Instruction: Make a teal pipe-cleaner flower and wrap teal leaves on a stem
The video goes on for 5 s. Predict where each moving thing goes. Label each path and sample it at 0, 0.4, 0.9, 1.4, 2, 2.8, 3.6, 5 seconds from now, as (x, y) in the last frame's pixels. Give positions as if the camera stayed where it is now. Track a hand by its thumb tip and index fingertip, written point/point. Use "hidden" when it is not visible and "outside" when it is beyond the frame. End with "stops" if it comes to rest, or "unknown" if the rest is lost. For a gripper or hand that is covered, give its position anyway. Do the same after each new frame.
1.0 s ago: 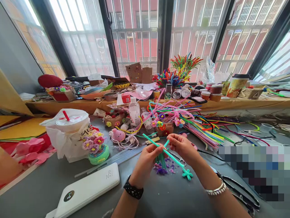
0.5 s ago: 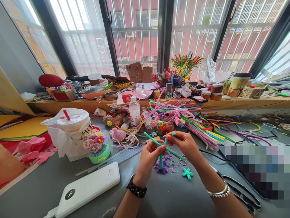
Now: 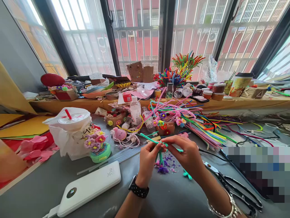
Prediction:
left hand: (163, 143)/(164, 144) (165, 146)/(167, 143) (167, 148)/(167, 143) (165, 148)/(165, 141) (162, 145)/(162, 139) (167, 148)/(162, 138) (169, 150)/(168, 159) (167, 151)/(166, 160)
right hand: (166, 145)/(163, 140) (169, 143)/(165, 143) (167, 146)/(165, 143) (168, 148)/(160, 147) (169, 146)/(161, 142) (166, 146)/(165, 146) (168, 146)/(172, 156) (168, 144)/(171, 153)

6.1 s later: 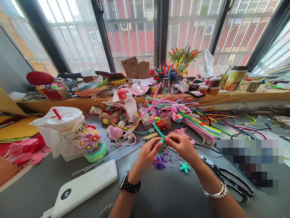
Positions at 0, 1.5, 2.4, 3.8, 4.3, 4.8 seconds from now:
teal pipe-cleaner bundle: (162, 142) (161, 144) (163, 146) (165, 147) (164, 152) (163, 146)
left hand: (162, 143)/(166, 143) (163, 146)/(166, 145) (155, 142)/(156, 137) (159, 144)/(161, 143) (162, 147)/(163, 146) (166, 146)/(167, 156)
right hand: (164, 140)/(163, 145) (163, 142)/(163, 145) (164, 142)/(163, 145) (166, 142)/(167, 145) (165, 146)/(165, 148) (165, 141)/(164, 143)

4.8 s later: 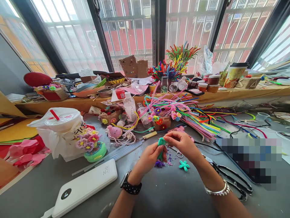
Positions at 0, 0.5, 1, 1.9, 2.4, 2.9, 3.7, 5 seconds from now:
left hand: (165, 145)/(166, 155) (163, 142)/(165, 151) (164, 144)/(169, 151) (164, 144)/(171, 149) (166, 146)/(167, 156) (169, 151)/(169, 163) (162, 145)/(162, 147) (160, 145)/(162, 146)
right hand: (164, 140)/(163, 142) (162, 144)/(164, 144) (164, 141)/(165, 144) (162, 138)/(163, 142) (165, 138)/(154, 140) (165, 142)/(155, 140) (163, 140)/(160, 141) (162, 139)/(160, 140)

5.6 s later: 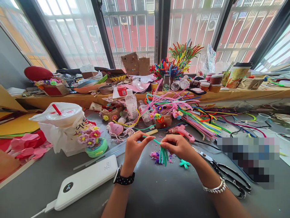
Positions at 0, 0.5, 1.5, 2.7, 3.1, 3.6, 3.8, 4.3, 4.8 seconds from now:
teal pipe-cleaner bundle: (162, 149) (161, 139) (160, 141) (159, 139) stops
left hand: (153, 137)/(151, 140) (165, 144)/(166, 151) (161, 137)/(160, 139) (159, 137)/(159, 146) (159, 137)/(160, 147) (160, 137)/(159, 149) (159, 137)/(160, 147) (158, 136)/(160, 131) (157, 136)/(159, 136)
right hand: (161, 144)/(161, 148) (162, 140)/(160, 133) (165, 141)/(163, 139) (164, 141)/(160, 140) (163, 143)/(160, 142) (165, 143)/(161, 142) (165, 140)/(162, 140) (160, 139)/(158, 140) (158, 141)/(157, 142)

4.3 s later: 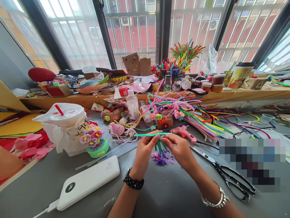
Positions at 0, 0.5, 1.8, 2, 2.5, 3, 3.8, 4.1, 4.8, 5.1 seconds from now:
left hand: (160, 136)/(162, 132) (159, 137)/(161, 137) (159, 139)/(159, 133) (158, 138)/(158, 133) (157, 137)/(158, 134) (160, 139)/(160, 137) (161, 141)/(164, 134) (163, 144)/(168, 141) (164, 145)/(167, 142) (158, 139)/(158, 132)
right hand: (162, 139)/(159, 140) (160, 142)/(159, 142) (160, 146)/(161, 147) (161, 143)/(161, 142) (165, 142)/(161, 139) (163, 149)/(158, 149) (168, 145)/(164, 147) (170, 135)/(169, 137) (168, 135)/(170, 137) (165, 138)/(168, 141)

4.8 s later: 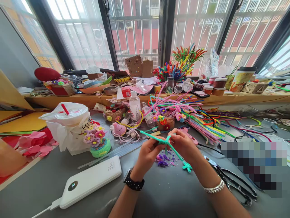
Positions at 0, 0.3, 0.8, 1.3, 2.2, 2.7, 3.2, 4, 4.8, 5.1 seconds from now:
teal pipe-cleaner bundle: (166, 141) (162, 138) (161, 139) (164, 141) (166, 146) (165, 143) (164, 145) (157, 155) (159, 153) (159, 153)
left hand: (167, 145)/(169, 143) (161, 140)/(160, 133) (161, 140)/(163, 136) (164, 142)/(166, 138) (168, 145)/(163, 139) (170, 152)/(167, 143) (165, 145)/(164, 142) (162, 144)/(161, 153) (162, 141)/(159, 144) (163, 140)/(162, 142)
right hand: (171, 136)/(173, 138) (168, 139)/(170, 143) (167, 139)/(166, 144) (168, 143)/(165, 143) (166, 144)/(165, 146) (168, 140)/(167, 145) (166, 143)/(166, 148) (163, 153)/(160, 154) (161, 151)/(164, 152) (160, 150)/(164, 154)

